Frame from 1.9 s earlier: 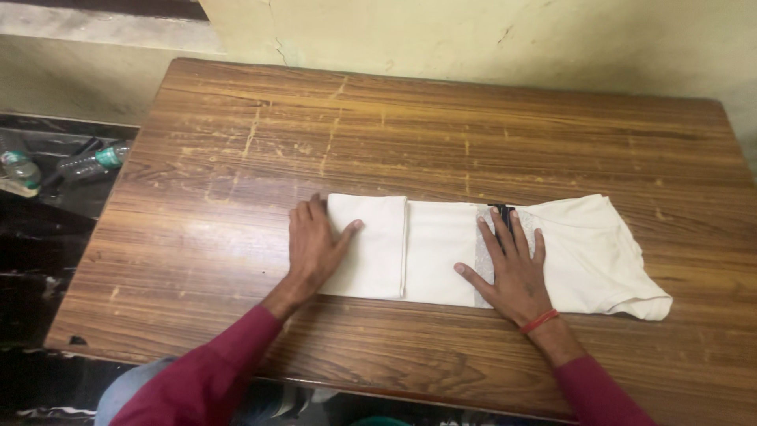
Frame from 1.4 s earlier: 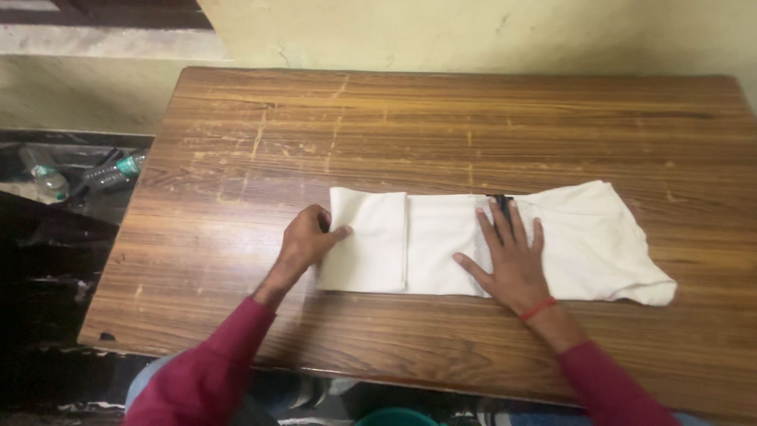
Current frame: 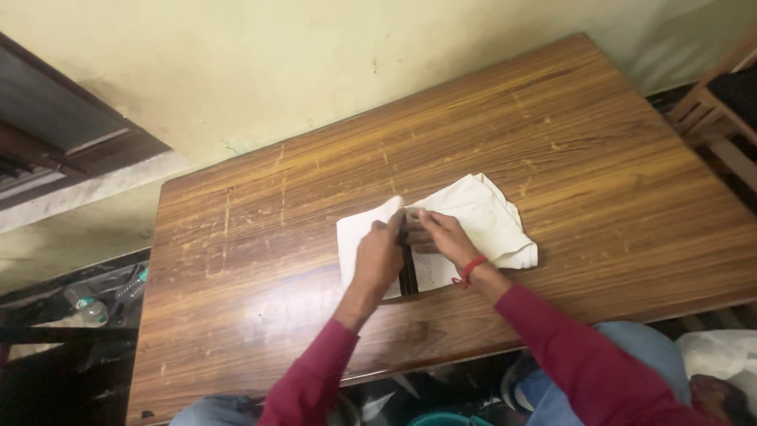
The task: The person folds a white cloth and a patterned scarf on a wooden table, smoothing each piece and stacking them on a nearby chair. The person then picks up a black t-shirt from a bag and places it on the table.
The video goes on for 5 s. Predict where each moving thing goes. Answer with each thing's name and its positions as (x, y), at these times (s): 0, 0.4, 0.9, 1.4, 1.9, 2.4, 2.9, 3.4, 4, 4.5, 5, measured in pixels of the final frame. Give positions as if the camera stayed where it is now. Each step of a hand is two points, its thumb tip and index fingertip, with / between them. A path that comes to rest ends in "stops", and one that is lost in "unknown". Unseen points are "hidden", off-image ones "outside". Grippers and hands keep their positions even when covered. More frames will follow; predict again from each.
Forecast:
white t-shirt with black print: (440, 234) (439, 237) (434, 238) (436, 238) (439, 235) (467, 218) (481, 218) (480, 216) (413, 245) (395, 258) (404, 258)
left hand: (394, 242)/(400, 208) (411, 248)/(392, 215) (413, 263)/(385, 223) (358, 255)/(343, 254) (372, 236)/(361, 227) (447, 241)/(432, 207) (480, 249)/(463, 205) (481, 246)/(464, 200) (417, 281)/(405, 259) (409, 302)/(376, 250) (412, 305)/(370, 253)
right hand: (422, 212)/(410, 217) (411, 235)/(418, 211) (403, 244)/(404, 212) (403, 253)/(403, 233) (388, 235)/(391, 220) (465, 194)/(462, 192) (499, 208)/(515, 167) (440, 210)/(466, 173) (420, 235)/(414, 210) (393, 250)/(399, 212) (421, 238)/(457, 216)

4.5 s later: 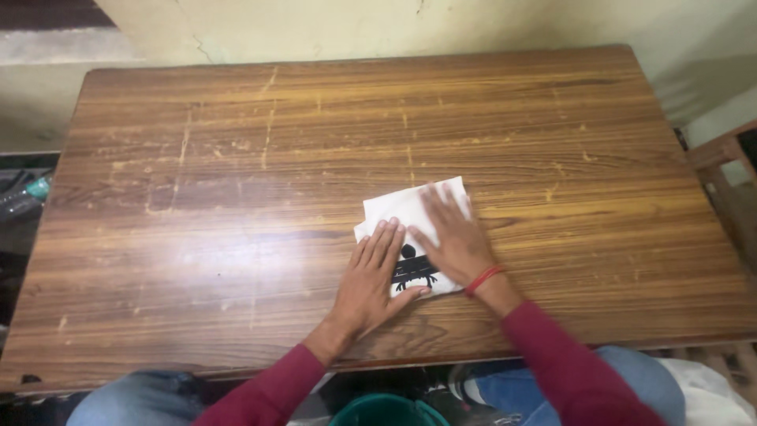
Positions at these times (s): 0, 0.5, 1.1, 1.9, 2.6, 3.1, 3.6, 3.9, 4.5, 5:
white t-shirt with black print: (415, 239) (422, 241) (430, 252) (432, 257) (424, 250) (422, 245) (416, 237) (437, 240) outside outside
left hand: (426, 290)/(398, 226) (427, 294)/(391, 228) (430, 314)/(390, 240) (407, 281)/(411, 248) (355, 226)/(391, 227) (386, 245)/(388, 235) (391, 248)/(392, 228) (394, 245)/(401, 229) (419, 280)/(417, 260) (429, 281)/(428, 267)
right hand: (412, 229)/(424, 188) (444, 222)/(483, 206) (454, 244)/(457, 242) (474, 283)/(457, 215) (458, 232)/(446, 221) (466, 226)/(444, 224) (463, 234)/(439, 232) (481, 241)/(455, 235) outside outside

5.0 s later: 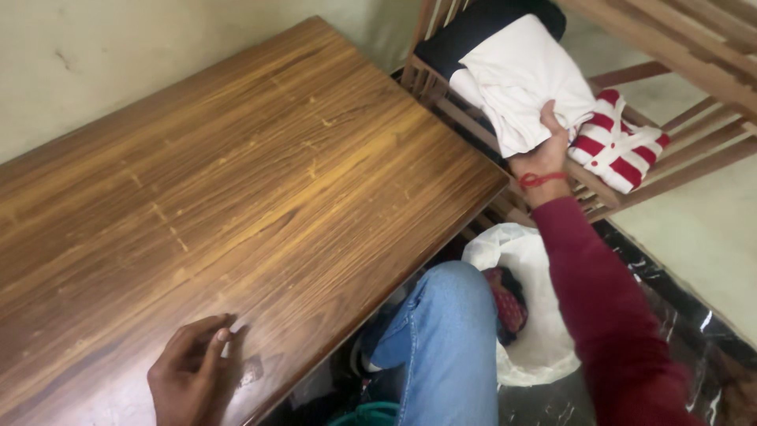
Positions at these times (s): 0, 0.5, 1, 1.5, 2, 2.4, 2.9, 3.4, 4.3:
white t-shirt with black print: (523, 85) (591, 88) (598, 93) (583, 93) (580, 92) (574, 96) stops
pink, purple and orange patterned scarf: (506, 302) (506, 302) (506, 302) (506, 302) (506, 302) (506, 302) (506, 302) (506, 302) (499, 286)
right hand: (550, 97)/(519, 88) (614, 106)/(590, 91) (618, 105)/(597, 92) (593, 94)/(572, 87) (569, 93)/(557, 98) (522, 106)/(508, 105) (528, 131)/(551, 95) (528, 209)/(534, 202) (490, 306)/(484, 272)

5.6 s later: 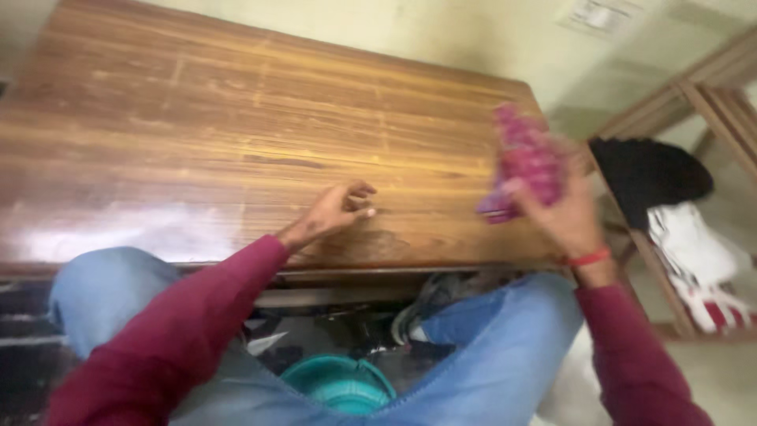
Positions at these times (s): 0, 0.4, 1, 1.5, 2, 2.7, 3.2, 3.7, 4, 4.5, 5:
pink, purple and orange patterned scarf: (524, 166) (374, 176) (371, 165) (370, 171) (400, 150) (367, 167) (366, 162) (362, 148) (366, 138) (365, 135) (358, 149)
left hand: (373, 212)/(373, 190) (351, 185)/(346, 162) (351, 176)/(348, 165) (347, 172)/(347, 167) (364, 185)/(361, 168) (325, 149)/(332, 154) (311, 116)/(322, 133) (296, 113)/(312, 130) (256, 93)/(278, 101) (285, 93)/(269, 88) (326, 156)/(329, 153)
right hand: (509, 185)/(542, 138) (387, 180)/(391, 163) (375, 162)/(372, 154) (386, 167)/(394, 154) (414, 132)/(410, 123) (408, 161)/(410, 156) (415, 140)/(411, 132) (432, 126)/(431, 124) (483, 123)/(480, 121) (458, 123)/(458, 116) (420, 165)/(420, 165)

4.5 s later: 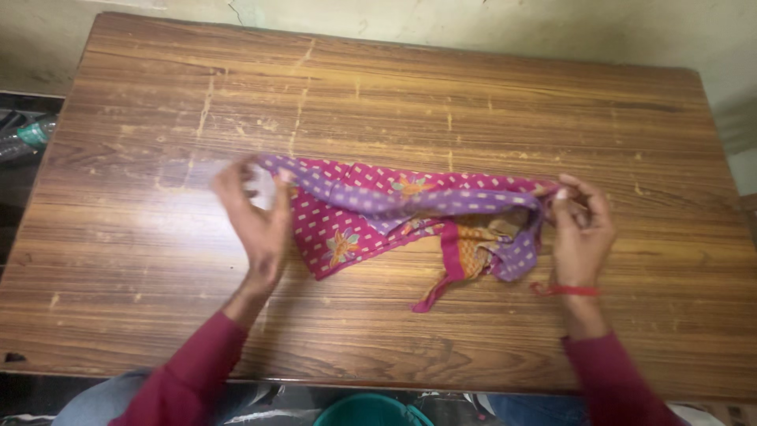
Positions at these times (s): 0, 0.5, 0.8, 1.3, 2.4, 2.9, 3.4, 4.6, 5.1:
pink, purple and orange patterned scarf: (408, 215) (403, 212) (432, 188) (386, 180) (399, 207) (401, 208) (395, 218) (420, 85) (381, 137)
left hand: (291, 171)/(271, 161) (356, 234)/(360, 229) (246, 169)/(242, 165) (233, 189)/(202, 183) (304, 184)/(311, 184) (288, 209)/(294, 187) (200, 152)/(193, 140) outside (69, 223)/(82, 208)
right hand: (561, 194)/(562, 182) (491, 240)/(491, 237) (623, 205)/(643, 200) (578, 204)/(584, 203) (653, 180)/(635, 204) (675, 180)/(657, 191) (593, 204)/(621, 185) outside (700, 255)/(701, 238)

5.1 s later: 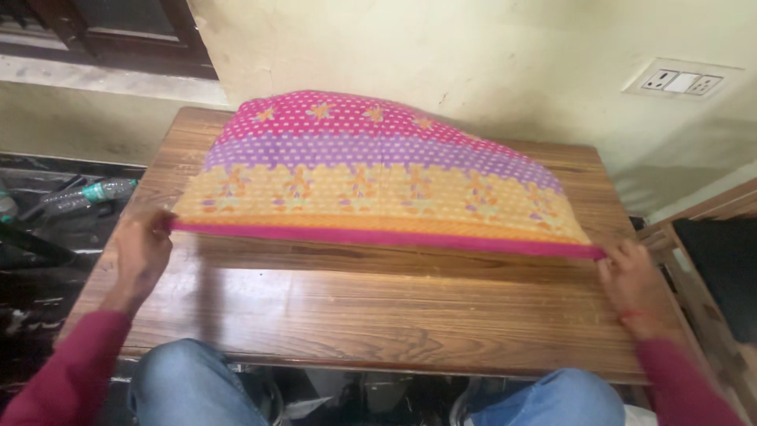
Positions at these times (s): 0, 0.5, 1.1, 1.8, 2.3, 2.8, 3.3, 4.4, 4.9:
pink, purple and orange patterned scarf: (381, 175) (387, 201) (381, 214) (380, 220) (380, 222) (381, 216) (378, 215) (372, 217) (369, 222)
left hand: (162, 226)/(173, 216) (184, 260)/(185, 252) (178, 285)/(174, 282) (160, 286)/(158, 274) (345, 252)/(335, 224) (363, 259)/(350, 230) (368, 273)/(348, 212) stops
right hand: (606, 264)/(605, 252) (587, 291)/(585, 283) (583, 311)/(585, 303) (589, 342)/(590, 325) (547, 245)/(567, 233) (520, 234)/(528, 229) (540, 229)/(556, 210) (539, 224)/(533, 213) (569, 210)/(588, 191)

